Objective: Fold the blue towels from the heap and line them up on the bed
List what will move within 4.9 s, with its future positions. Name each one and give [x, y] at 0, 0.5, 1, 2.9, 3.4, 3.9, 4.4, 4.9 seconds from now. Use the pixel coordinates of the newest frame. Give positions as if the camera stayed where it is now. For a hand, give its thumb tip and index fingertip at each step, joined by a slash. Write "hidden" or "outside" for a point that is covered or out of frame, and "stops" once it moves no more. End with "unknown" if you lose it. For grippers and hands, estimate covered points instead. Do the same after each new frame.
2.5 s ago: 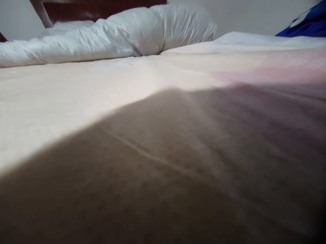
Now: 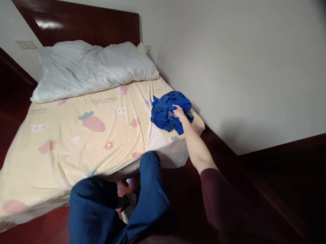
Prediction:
blue towel: hidden [174, 110] [122, 138] outside outside outside [42, 214] [61, 197]

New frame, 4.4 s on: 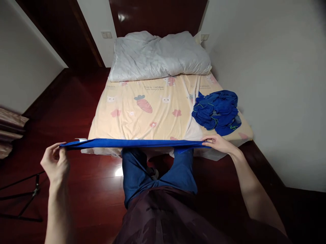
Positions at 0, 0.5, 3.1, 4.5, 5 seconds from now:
blue towel: [138, 143] [144, 139] [141, 96] [148, 122] [151, 122]
left hand: [65, 147]/[63, 141] [75, 136]/[75, 137] unknown
right hand: [201, 144]/[199, 142] [205, 122]/[206, 123] [194, 100]/[192, 99] [166, 128]/[166, 123] [158, 132]/[160, 124]

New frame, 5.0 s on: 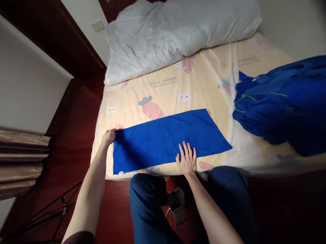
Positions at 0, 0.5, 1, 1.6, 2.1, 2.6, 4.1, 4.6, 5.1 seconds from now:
blue towel: [166, 140] [163, 140] [161, 140] [154, 142] [154, 141] [158, 141] [161, 141] stops
left hand: [115, 133]/[116, 130] [129, 137]/[126, 129] [129, 142]/[125, 135] [132, 153]/[128, 145] stops
right hand: [179, 155]/[180, 144] [179, 155]/[180, 143] [179, 154]/[180, 142] [173, 134]/[175, 125] [194, 111]/[203, 106] [216, 136]/[213, 126] [243, 195]/[246, 183] [242, 183]/[245, 175] [233, 183]/[235, 173]

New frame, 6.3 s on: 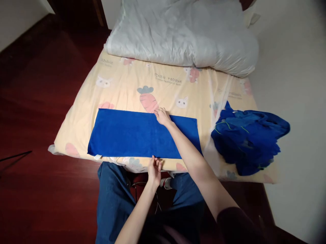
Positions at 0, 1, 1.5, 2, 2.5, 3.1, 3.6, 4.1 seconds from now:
blue towel: [147, 134] [149, 138] hidden hidden outside [179, 177] [158, 134] [155, 138]
left hand: [154, 157]/[154, 158] [35, 161]/[66, 146] unknown
right hand: [156, 114]/[153, 112] [281, 72]/[240, 69] unknown

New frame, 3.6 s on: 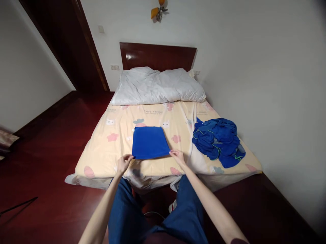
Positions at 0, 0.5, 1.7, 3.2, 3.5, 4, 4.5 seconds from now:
blue towel: [150, 142] [150, 149] [151, 154] [151, 149] stops
left hand: [133, 156]/[132, 156] [133, 166]/[133, 168] [136, 137]/[137, 136] [143, 134]/[142, 129] [147, 147]/[149, 140] [131, 177]/[131, 168] [134, 167]/[139, 162]
right hand: [169, 151]/[171, 152] [169, 161]/[171, 163] [162, 137]/[162, 136] [155, 133]/[155, 129] [155, 144]/[153, 137] [169, 166]/[167, 160] [168, 165]/[164, 160]

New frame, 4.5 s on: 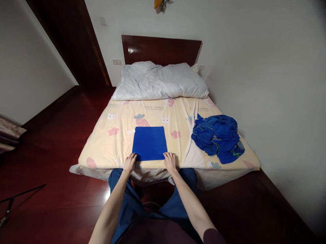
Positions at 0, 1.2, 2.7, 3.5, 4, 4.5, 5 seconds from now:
blue towel: [150, 143] [151, 142] [150, 144] [150, 150] stops
left hand: [134, 160]/[138, 155] [134, 153]/[134, 154] [133, 159]/[139, 152] [130, 163]/[133, 159] [129, 163]/[133, 160] [131, 159]/[131, 161] [131, 159]/[129, 156]
right hand: [166, 159]/[162, 154] [168, 151]/[168, 153] [168, 157]/[162, 151] [171, 164]/[166, 158] [170, 163]/[167, 159] [169, 157]/[170, 162] [174, 157]/[174, 153]

